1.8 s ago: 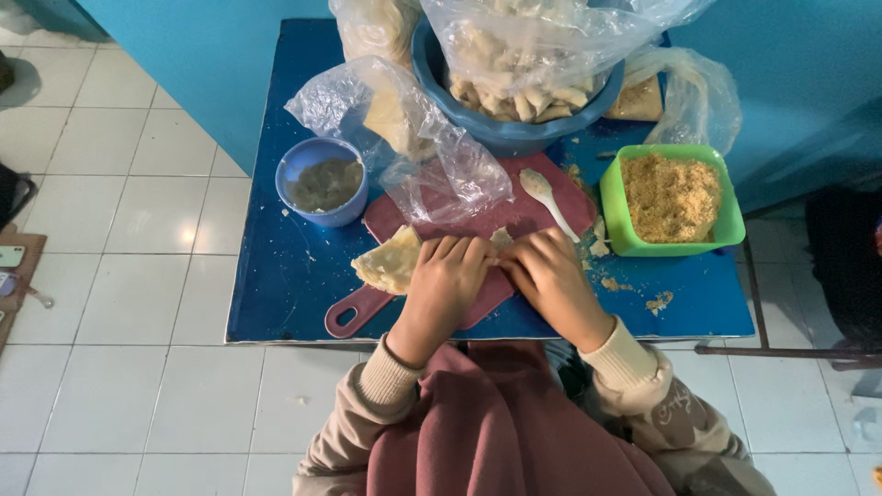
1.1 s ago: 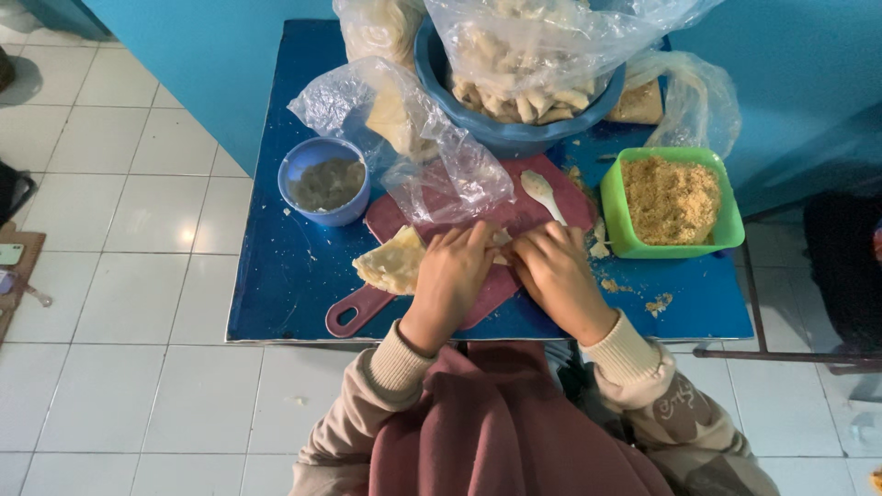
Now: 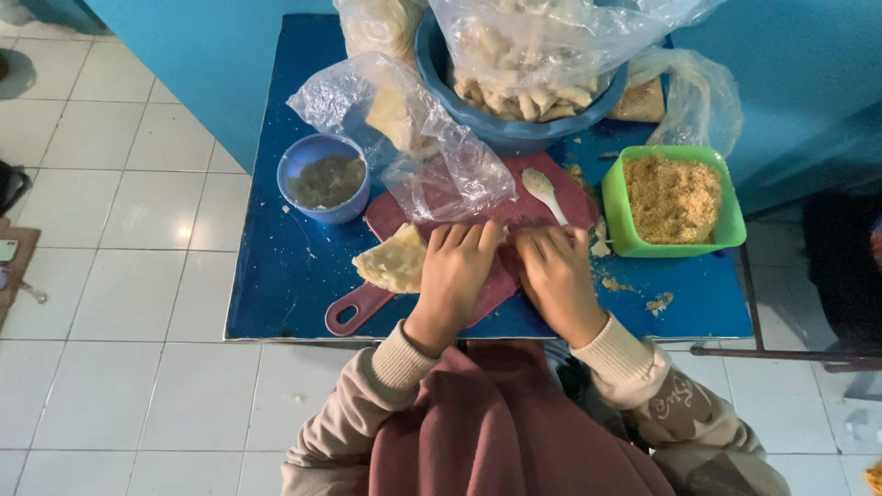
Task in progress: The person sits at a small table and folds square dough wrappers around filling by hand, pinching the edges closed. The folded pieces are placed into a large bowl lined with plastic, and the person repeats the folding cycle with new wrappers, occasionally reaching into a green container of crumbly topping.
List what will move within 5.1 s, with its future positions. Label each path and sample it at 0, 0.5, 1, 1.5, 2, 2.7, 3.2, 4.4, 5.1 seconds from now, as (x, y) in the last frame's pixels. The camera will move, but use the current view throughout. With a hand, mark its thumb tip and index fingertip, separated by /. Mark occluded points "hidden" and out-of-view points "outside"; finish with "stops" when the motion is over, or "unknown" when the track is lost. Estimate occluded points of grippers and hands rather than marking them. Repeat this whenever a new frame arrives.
thin dough wrapper: hidden hidden hidden hidden (376, 234) (502, 255) (515, 260) stops
white plastic spoon: (547, 198) (547, 198) (547, 198) (547, 198) (547, 198) (546, 200) (531, 234) (550, 199) (550, 199)
stack of dough wrappers: (391, 260) (391, 260) (409, 257) (408, 258) (401, 261) stops
left hand: (486, 251)/(495, 230) (485, 248)/(495, 218) (428, 278)/(432, 260) (428, 265)/(427, 263) (349, 233)/(350, 223) (516, 274)/(512, 252) (498, 283)/(499, 264) (485, 269)/(472, 252) (481, 260)/(465, 255)
right hand: (520, 259)/(514, 239) (516, 243)/(511, 223) (509, 241)/(509, 233) (493, 253)/(488, 244) (453, 298)/(428, 268) (551, 212)/(557, 185) (549, 245)/(522, 233) (647, 210)/(642, 188) (643, 203)/(648, 202)

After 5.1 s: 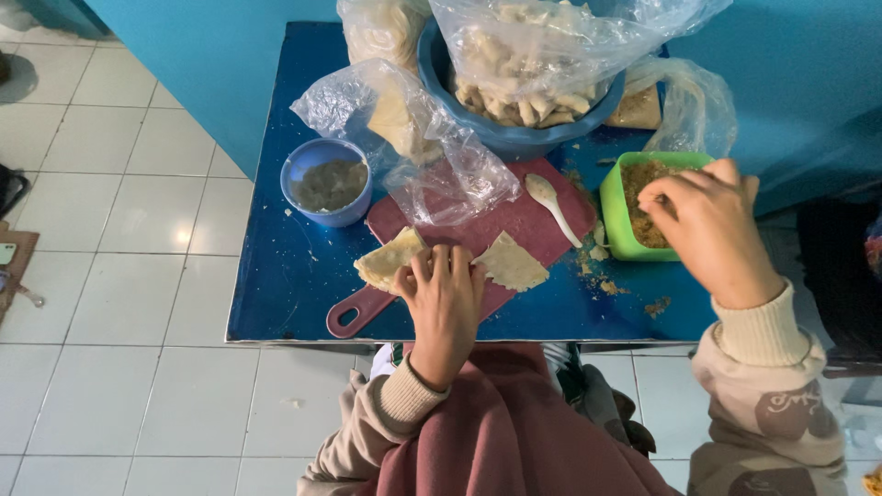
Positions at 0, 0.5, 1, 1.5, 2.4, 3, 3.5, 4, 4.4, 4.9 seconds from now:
left hand: (480, 264)/(464, 259) (482, 267)/(468, 262) (494, 265)/(488, 260) (500, 269)/(494, 257) (504, 274)/(506, 258) (499, 288)/(496, 273) (493, 286)/(495, 270) (487, 284)/(496, 268) (495, 270)/(494, 256) (499, 257)/(494, 246)
right hand: (641, 209)/(645, 208) (505, 275)/(502, 258) (530, 262)/(535, 251) (531, 268)/(538, 260) (514, 277)/(521, 257) (514, 295)/(506, 274) (507, 304)/(503, 265) (506, 305)/(503, 265) (511, 275)/(508, 261) (512, 263)/(513, 250)

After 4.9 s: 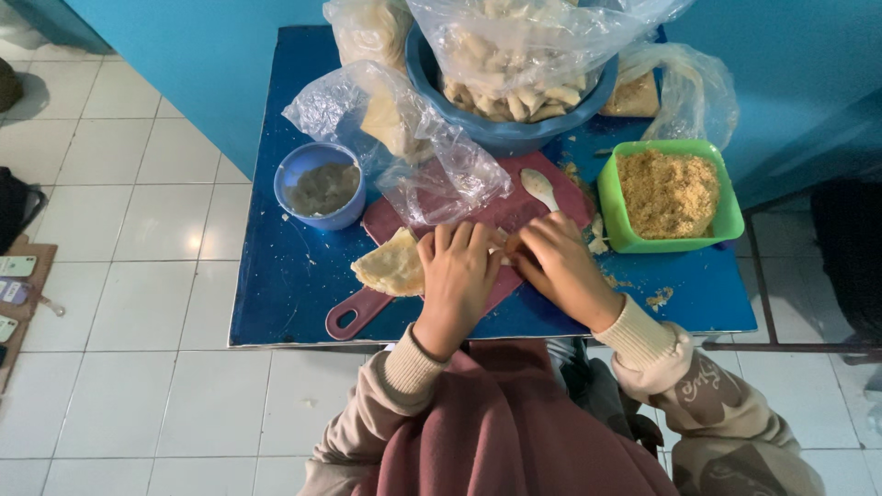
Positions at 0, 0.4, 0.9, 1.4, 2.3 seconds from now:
left hand: (500, 253)/(495, 242) (501, 263)/(500, 243) (498, 248)/(499, 229) (492, 257)/(494, 219) (431, 273)/(425, 261)
right hand: (514, 258)/(514, 246) (516, 268)/(513, 249) (518, 257)/(517, 240) (520, 270)/(509, 234) (500, 219)/(503, 208)

